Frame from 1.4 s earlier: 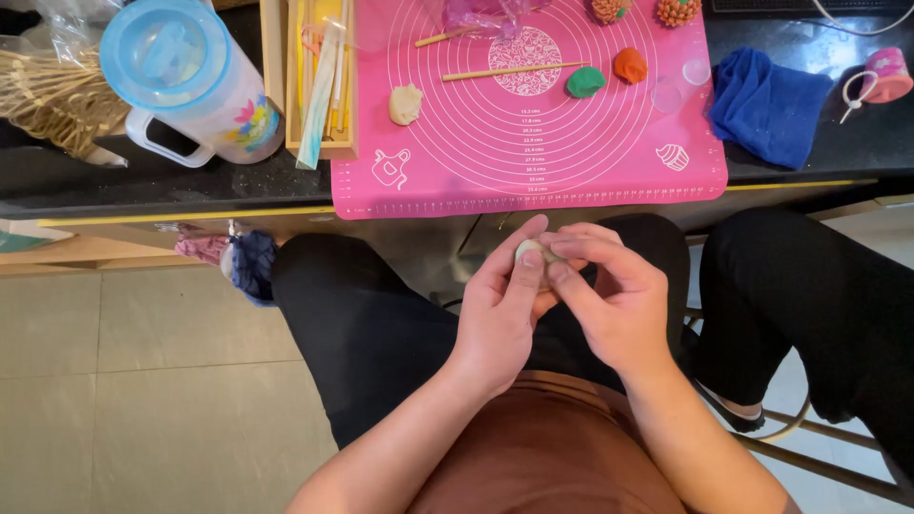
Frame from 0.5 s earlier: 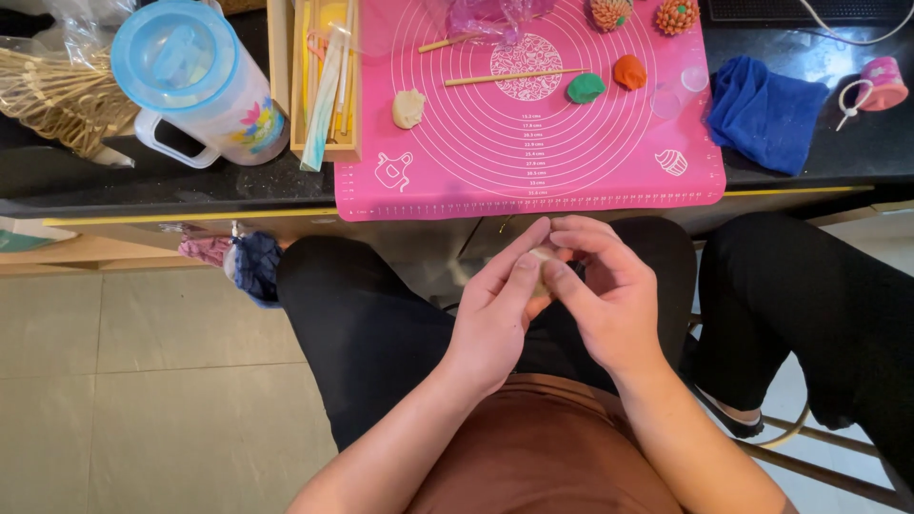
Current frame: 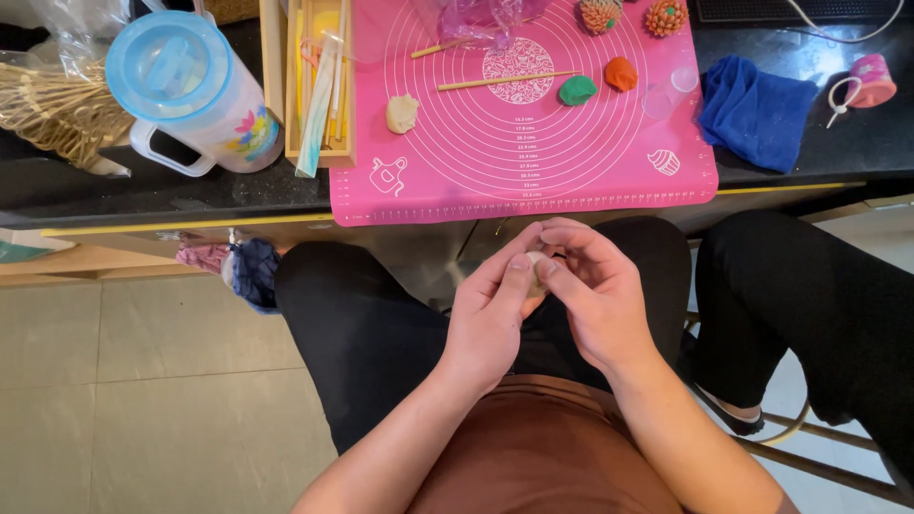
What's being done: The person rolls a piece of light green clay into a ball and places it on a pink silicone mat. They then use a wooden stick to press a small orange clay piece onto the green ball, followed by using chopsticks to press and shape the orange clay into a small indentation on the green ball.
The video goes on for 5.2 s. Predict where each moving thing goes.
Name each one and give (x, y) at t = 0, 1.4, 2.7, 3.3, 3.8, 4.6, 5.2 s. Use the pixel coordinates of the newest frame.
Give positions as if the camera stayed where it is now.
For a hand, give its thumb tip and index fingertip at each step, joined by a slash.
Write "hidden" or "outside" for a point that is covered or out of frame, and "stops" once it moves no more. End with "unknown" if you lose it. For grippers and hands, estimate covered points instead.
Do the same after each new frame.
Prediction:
light green and pink marbled clay ball: (536, 270) (504, 314) hidden (504, 309) (495, 306) (478, 301) (516, 327)
left hand: (524, 261)/(535, 226) (463, 238)/(530, 203) (420, 236)/(475, 186) (456, 230)/(508, 191) (476, 325)/(439, 230) (402, 242)/(452, 173) (439, 308)/(429, 201)
right hand: (537, 265)/(542, 236) (485, 351)/(507, 264) (459, 367)/(403, 311) (522, 312)/(509, 201) (463, 391)/(426, 294) (516, 340)/(514, 234) (592, 315)/(545, 200)

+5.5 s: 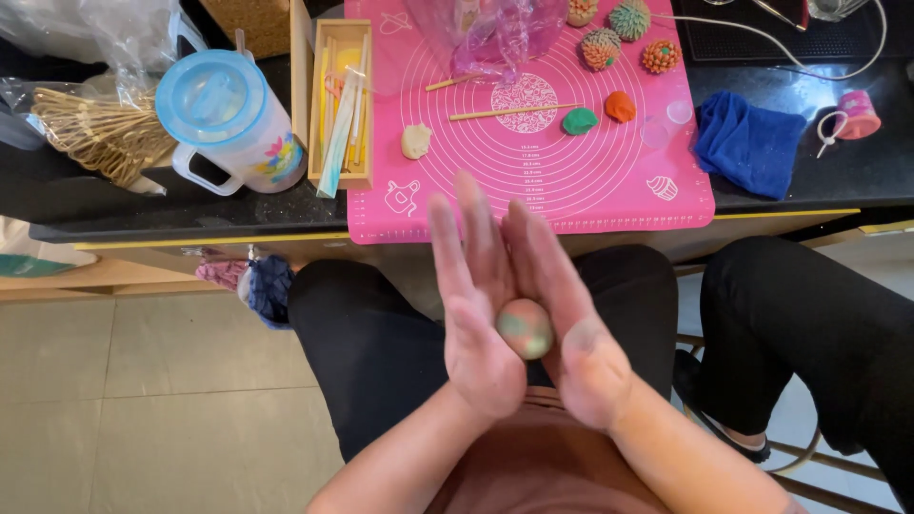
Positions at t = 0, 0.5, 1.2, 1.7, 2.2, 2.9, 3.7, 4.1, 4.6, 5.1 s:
light green and pink marbled clay ball: (524, 328) (539, 325) (537, 323) (517, 302) (527, 337) (518, 293) (554, 295) (527, 308) (526, 313) (525, 317)
left hand: (451, 308)/(436, 208) (485, 324)/(459, 203) (433, 291)/(475, 181) (419, 239)/(481, 179) (470, 224)/(526, 176) (454, 223)/(493, 213) (474, 224)/(507, 201) (497, 233)/(527, 197) (493, 221)/(556, 186) (489, 244)/(559, 207)
right hand: (585, 334)/(534, 225) (609, 309)/(540, 222) (593, 302)/(522, 224) (506, 333)/(524, 251) (577, 331)/(508, 226) (516, 281)/(504, 223) (591, 276)/(528, 249) (565, 315)/(519, 227) (523, 338)/(518, 236) (502, 394)/(468, 283)

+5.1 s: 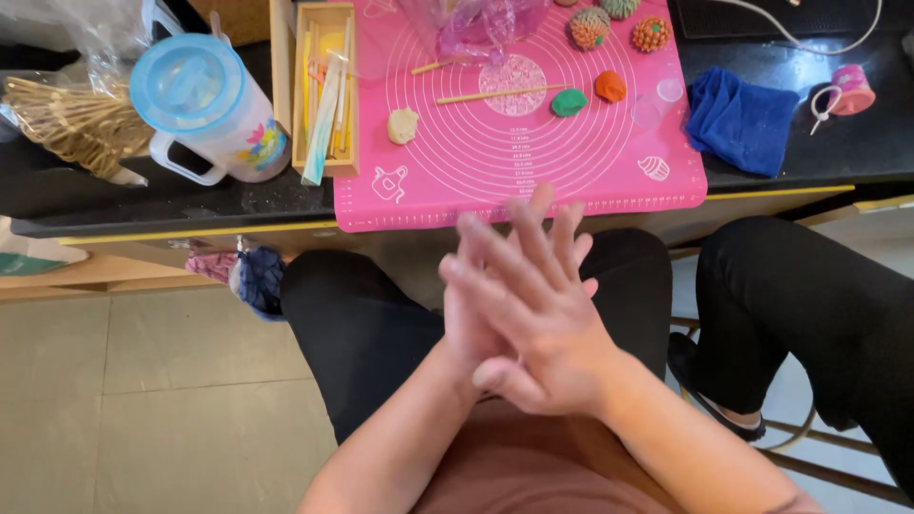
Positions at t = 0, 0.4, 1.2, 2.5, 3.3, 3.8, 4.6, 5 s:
light green and pink marbled clay ball: (510, 301) (509, 305) (513, 298) (577, 272) (537, 284) (513, 291) (499, 261) (520, 224)
left hand: (473, 227)/(545, 190) (446, 209)/(525, 167) (434, 201)/(503, 145) (521, 304)/(544, 203) (440, 202)/(496, 163) (474, 216)/(529, 173) (452, 203)/(504, 177) (440, 178)/(497, 161)
right hand: (483, 377)/(450, 267) (634, 268)/(589, 231) (510, 332)/(518, 252) (640, 211)/(562, 160) (522, 323)/(524, 249) (549, 326)/(526, 209) (538, 232)/(510, 220) (537, 212)/(510, 178)

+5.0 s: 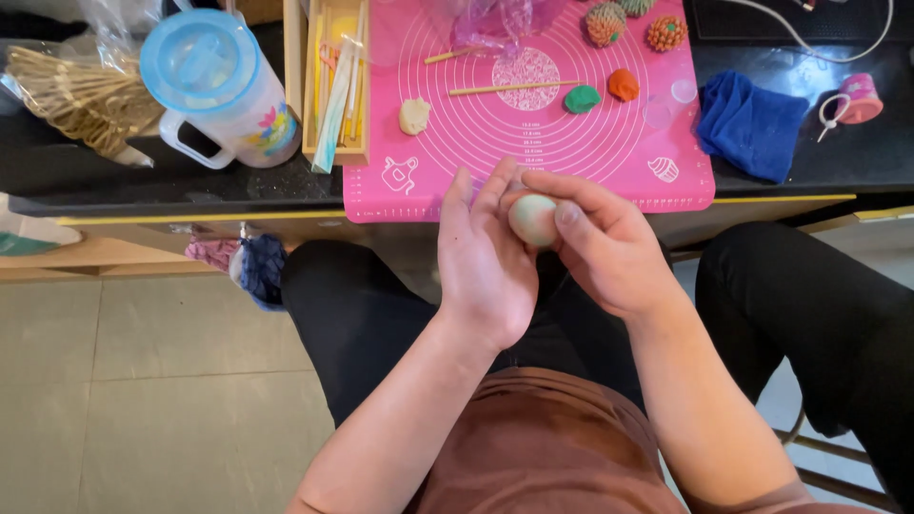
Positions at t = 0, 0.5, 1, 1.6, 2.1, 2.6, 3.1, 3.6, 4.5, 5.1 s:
light green and pink marbled clay ball: (536, 220) (517, 229) (498, 239) (508, 195) (500, 132) stops
plastic-wrapped white and teal tool: (334, 106) (334, 106) (334, 106) (334, 106) (334, 106) (338, 87) (335, 76) (342, 82) (359, 44) (359, 44)
left hand: (458, 170)/(513, 156) (460, 186)/(526, 135) (429, 169)/(502, 122) (440, 137)/(511, 114) (431, 182)/(423, 169) (339, 166)/(316, 128) (333, 136)/(315, 122) (314, 172)/(308, 170) (371, 205)/(379, 202) (403, 167)/(433, 166)
right hand: (554, 208)/(527, 174) (476, 269)/(457, 160) (613, 199)/(556, 201) (501, 226)/(500, 162) (493, 155)/(498, 99) (487, 152)/(511, 95) (383, 145)/(378, 138) (369, 132)/(366, 139) (326, 107)/(314, 108) (598, 269)/(557, 246)

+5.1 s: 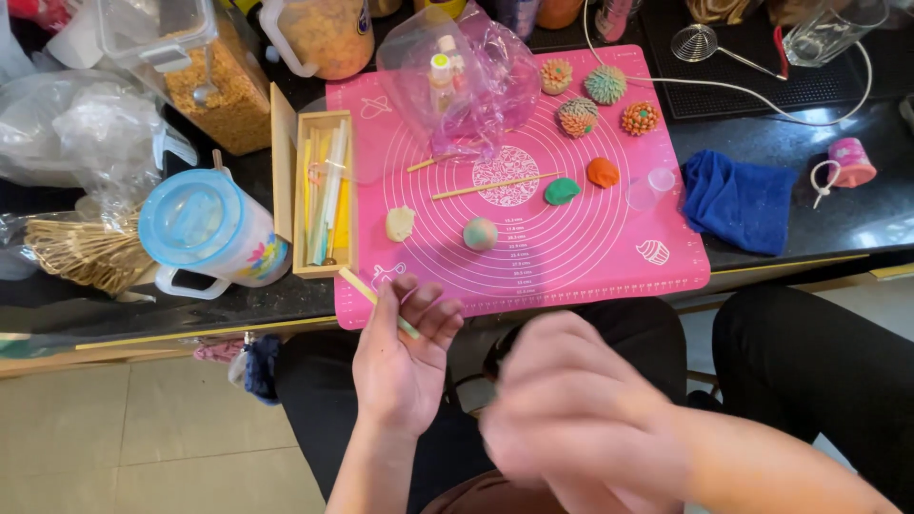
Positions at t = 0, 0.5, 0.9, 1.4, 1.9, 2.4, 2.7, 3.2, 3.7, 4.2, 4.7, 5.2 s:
short pale yellow-green stick tool: (380, 303) (362, 319) (396, 303) (446, 217) (435, 213) (436, 214) (431, 211) (426, 212) stops
left hand: (382, 288)/(412, 283) (369, 305)/(401, 304) (398, 318)/(434, 314) (450, 223)/(447, 208) (436, 220)/(431, 208) (437, 219)/(431, 209) (431, 218)/(426, 206) (431, 221)/(425, 212) stops
right hand: (537, 477)/(495, 450) (801, 434)/(905, 437) (871, 396)/(845, 329) (597, 211)/(598, 202) (572, 194)/(574, 186) (574, 194)/(577, 195) (566, 195)/(569, 198) (572, 195)/(577, 185) (570, 199)/(572, 182) (568, 201)/(565, 190) (567, 204)/(566, 193) (570, 197)/(569, 194)

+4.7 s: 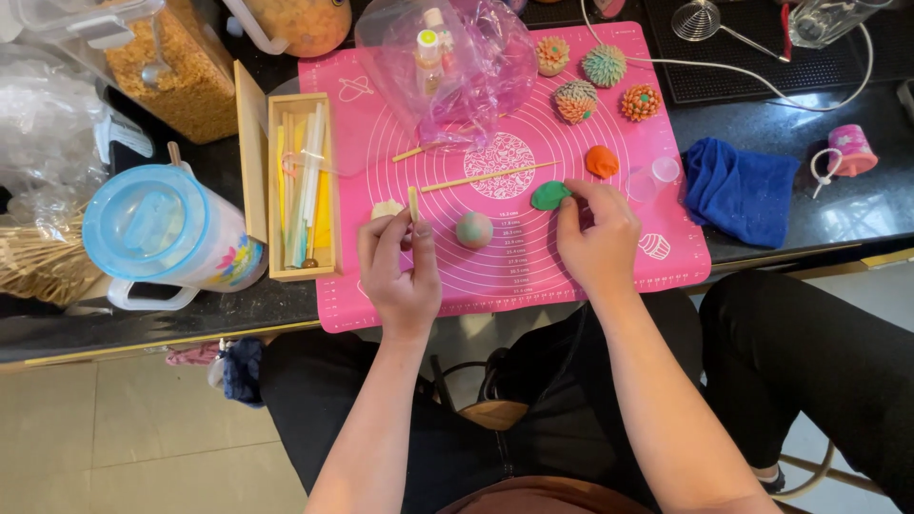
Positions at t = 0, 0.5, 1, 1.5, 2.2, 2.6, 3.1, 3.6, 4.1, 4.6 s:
short pale yellow-green stick tool: (414, 208) (413, 208) (417, 209) (421, 207) (424, 207) (402, 206) (377, 231) (445, 308) (460, 319) (484, 331)
tiny orange clay piece: hidden hidden hidden hidden hidden hidden hidden hidden (541, 305) (531, 329)
left hand: (422, 221)/(414, 210) (419, 220)/(411, 211) (421, 220)/(412, 210) (424, 219)/(417, 206) (427, 222)/(420, 211) (411, 223)/(404, 206) (370, 238)/(360, 214) (440, 307)/(450, 295) (466, 313)/(466, 308) (528, 338)/(517, 320)
right hand: (565, 198)/(565, 186) (570, 190)/(568, 187) (573, 194)/(570, 184) (598, 168)/(606, 157) (615, 170)/(617, 168) (614, 193)/(620, 178) (567, 257)/(567, 242) (544, 303)/(539, 288) (552, 307)/(546, 290) (542, 335)/(544, 307)

